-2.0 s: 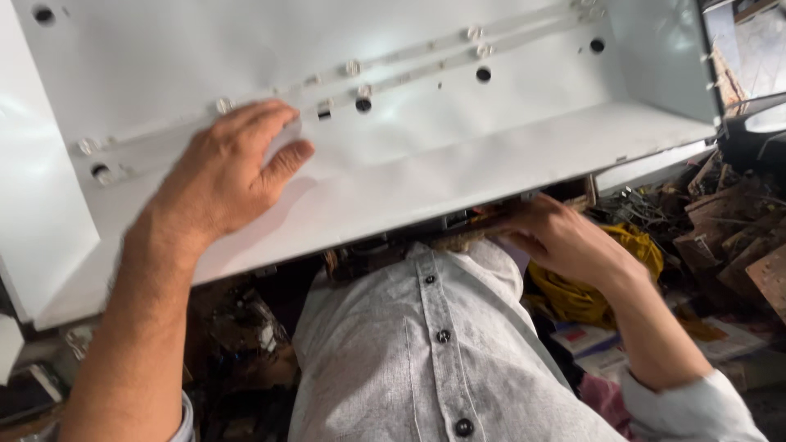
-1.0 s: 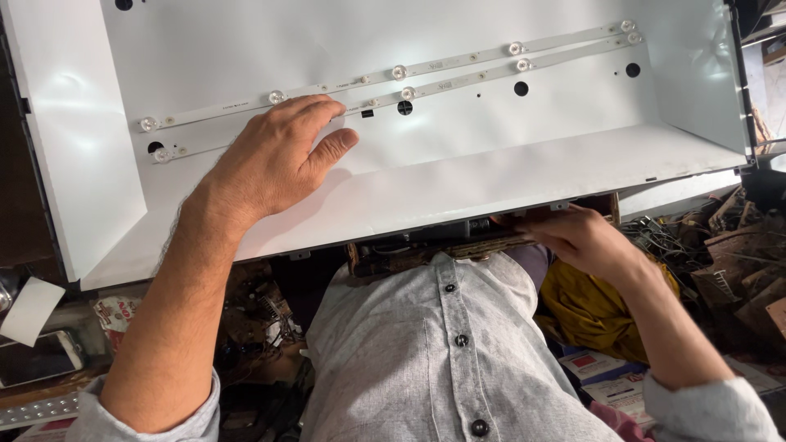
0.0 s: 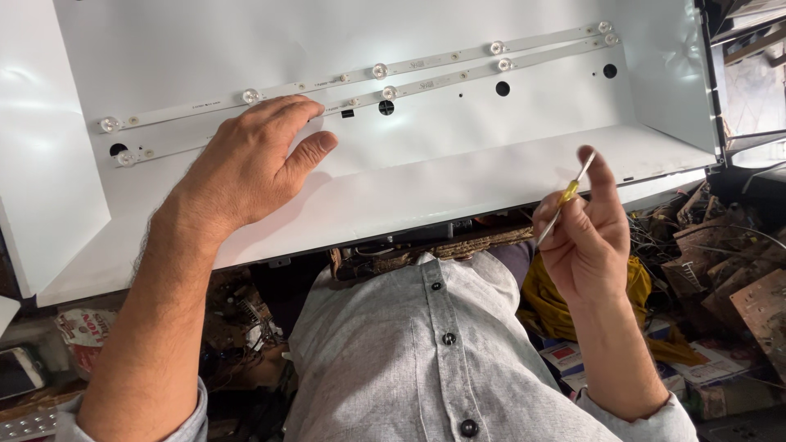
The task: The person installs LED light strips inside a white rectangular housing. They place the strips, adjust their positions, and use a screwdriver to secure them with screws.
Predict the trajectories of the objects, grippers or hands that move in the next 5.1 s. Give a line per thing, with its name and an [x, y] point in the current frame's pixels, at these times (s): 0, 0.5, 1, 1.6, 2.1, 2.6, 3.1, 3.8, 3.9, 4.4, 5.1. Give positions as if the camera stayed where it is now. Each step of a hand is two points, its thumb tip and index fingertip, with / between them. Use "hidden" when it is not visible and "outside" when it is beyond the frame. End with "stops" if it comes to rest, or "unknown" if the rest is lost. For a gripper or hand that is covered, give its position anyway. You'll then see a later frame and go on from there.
white LED strip with round lenses: [389, 92] [389, 92] [389, 92] [389, 92] [389, 92] [389, 92] [389, 92] hidden hidden hidden [356, 1]
white LED strip with round lenses: [379, 71] [379, 71] [379, 71] [379, 71] [379, 71] [379, 71] [379, 71] hidden hidden hidden [287, 3]
thin yellow-handled screwdriver: [569, 193] [569, 229] [523, 228] [519, 234] [509, 246] [485, 204] [458, 155] hidden hidden hidden hidden
white reflector sheet with holes: [375, 49] [375, 49] [375, 49] [375, 49] [375, 49] [379, 60] [368, 63] [326, 67] [324, 67] [330, 63] [364, 11]
left hand: [334, 143]/[320, 115] [332, 141]/[317, 112] [331, 143]/[318, 114] [331, 144]/[316, 115] [330, 148]/[316, 118] [330, 196]/[312, 129] [348, 214]/[343, 147] [291, 93]/[220, 129] [287, 89]/[206, 122] [286, 77]/[228, 109] [270, 50]/[260, 44]
right hand: [580, 203]/[581, 161] [554, 238]/[549, 227] [515, 226]/[525, 220] [510, 231]/[521, 225] [493, 239]/[504, 240] [450, 186]/[456, 174] [440, 162]/[452, 156] [485, 265]/[462, 252] [476, 257]/[459, 247] [472, 243]/[458, 228] [475, 243]/[476, 225]

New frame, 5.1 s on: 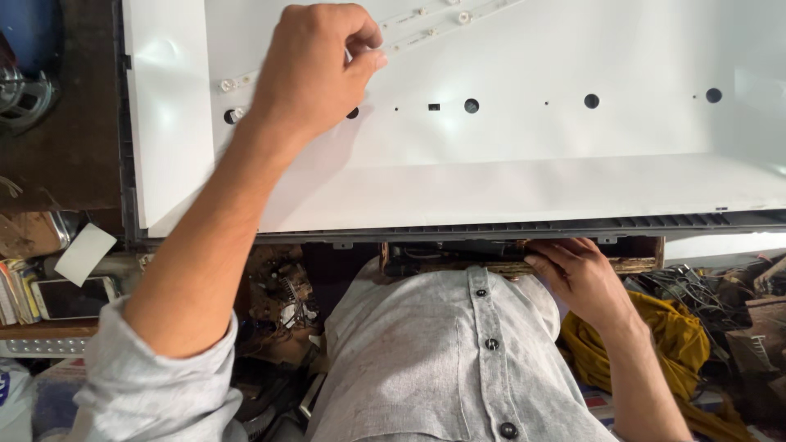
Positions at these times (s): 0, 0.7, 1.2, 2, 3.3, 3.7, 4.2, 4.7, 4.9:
white LED strip with round lenses: [463, 18] [452, 38] [518, 51] outside [449, 100] [454, 114] [448, 134] [449, 128] [448, 128]
white LED strip with round lenses: [418, 14] [449, 6] outside stops
left hand: [385, 53]/[378, 47] [420, 49]/[410, 47] [475, 99]/[487, 82] [487, 48]/[508, 30] [479, 108]/[498, 93] [487, 126]/[504, 103] [499, 157]/[496, 123] [491, 143]/[488, 111] [486, 151]/[484, 119]
right hand: [531, 264]/[534, 246] [528, 254]/[526, 248] [535, 144]/[535, 104] [517, 2]/[488, 14] [559, 154]/[567, 142] [522, 167]/[528, 148] [509, 174]/[523, 160] [513, 177]/[527, 161] [525, 182]/[538, 168]

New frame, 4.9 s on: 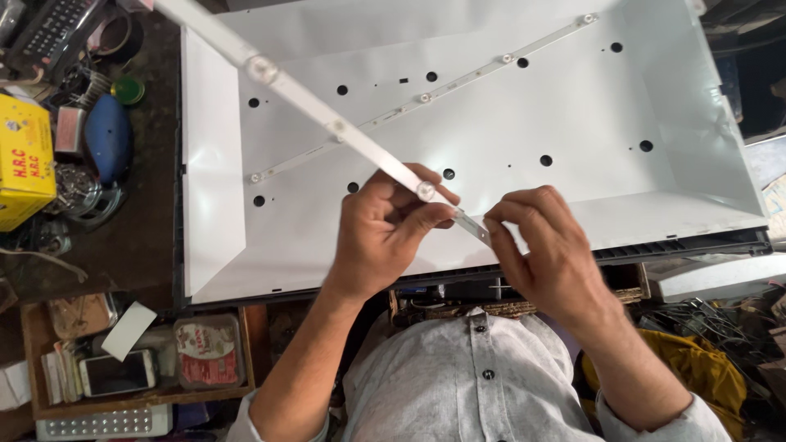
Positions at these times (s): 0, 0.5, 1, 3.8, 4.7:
white LED strip with round lenses: [426, 192] [416, 182] [450, 210] [375, 212] [225, 361]
wooden drawer full of tools: [516, 295] [516, 295] [516, 295] [516, 295] [505, 313]
left hand: [444, 208]/[441, 185] [436, 196]/[431, 173] [479, 221]/[474, 206] [385, 214]/[382, 195] [210, 364]/[209, 358]
right hand: [488, 227]/[495, 215] [636, 202]/[647, 211] [509, 233]/[519, 211] [732, 243]/[724, 258] [493, 339]/[494, 318]

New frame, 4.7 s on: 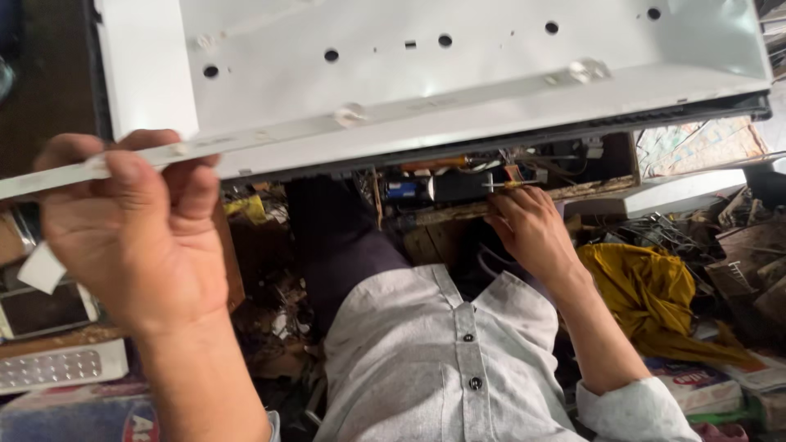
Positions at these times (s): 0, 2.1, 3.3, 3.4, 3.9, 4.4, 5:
white LED strip with round lenses: [154, 156] [243, 122] [521, 176] [523, 177] [543, 202] [509, 200] [499, 197]
thin yellow-handled screwdriver: hidden hidden [631, 238] [619, 242] [657, 226] [634, 227] [612, 232]
wooden drawer full of tools: [504, 182] [496, 221] stops
left hand: [128, 151]/[127, 148] [134, 242]/[125, 235] [554, 179]/[528, 160] [555, 179]/[534, 161] [579, 198]/[577, 183] [547, 184]/[551, 162] [535, 183]/[536, 165]
right hand: [489, 216]/[490, 194] [545, 235]/[545, 233] [612, 225]/[630, 220] [600, 225]/[618, 219] [637, 214]/[653, 203] [613, 207]/[625, 202] [579, 211]/[605, 216]

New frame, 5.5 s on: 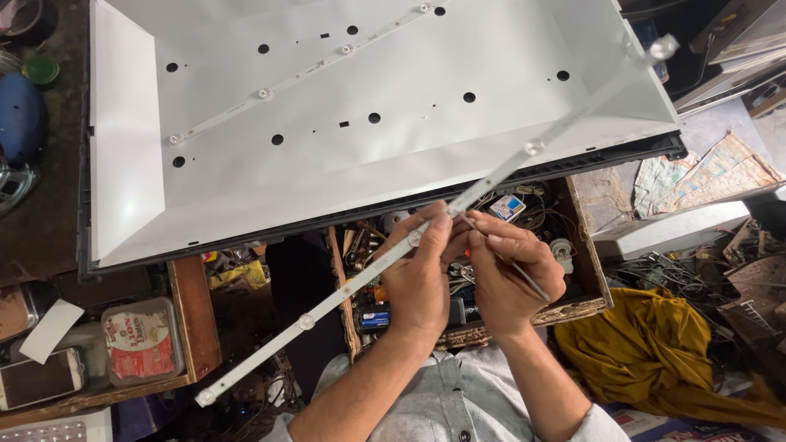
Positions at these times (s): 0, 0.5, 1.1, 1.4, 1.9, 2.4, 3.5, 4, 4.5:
white LED strip with round lenses: [414, 238] [418, 243] [419, 244] [418, 242] [400, 227] [397, 233] [364, 223] [248, 168] [237, 151]
thin yellow-handled screwdriver: [508, 260] [507, 264] [471, 244] [462, 237] [515, 244] [507, 259] [500, 263] [460, 284] [454, 282]
left hand: [439, 219]/[443, 208] [445, 224]/[448, 205] [443, 223]/[443, 207] [442, 218]/[442, 205] [425, 212]/[431, 197] [422, 225]/[433, 210] [385, 217]/[401, 203] [201, 160]/[259, 159] [189, 138]/[247, 141]
right hand: [476, 233]/[496, 242] [482, 241]/[502, 251] [453, 243]/[475, 256] [448, 239]/[463, 247] [493, 227]/[514, 236] [482, 243]/[504, 250] [481, 268]/[499, 260] [440, 290]/[440, 282] [436, 289]/[440, 286]

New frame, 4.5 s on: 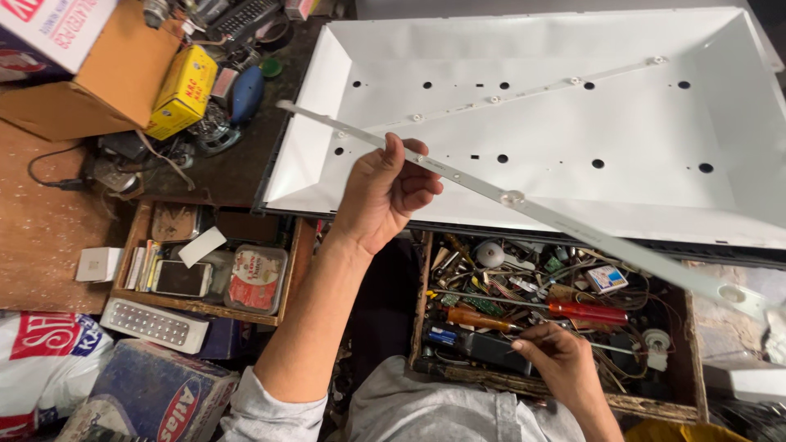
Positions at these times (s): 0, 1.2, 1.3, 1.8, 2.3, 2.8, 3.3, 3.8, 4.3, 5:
white LED strip with round lenses: [415, 157] [495, 294] [515, 306] [526, 299] [554, 314] [575, 305] [572, 314] [572, 312] [561, 310] [533, 151]
left hand: [389, 138]/[423, 152] [492, 297]/[498, 288] [470, 293]/[473, 276] [422, 277]/[421, 262] [460, 254]/[461, 244] [439, 260]/[441, 248] [412, 280]/[413, 269] [410, 277]/[413, 269] [404, 281]/[403, 276] [351, 189]/[352, 180]
right hand: [519, 344]/[524, 342] [648, 327]/[641, 313] [662, 336]/[655, 322] [651, 335]/[639, 319] [687, 346]/[676, 332] outside [719, 349]/[750, 333] [711, 348]/[740, 327] [709, 353]/[729, 327] [652, 360]/[664, 344]

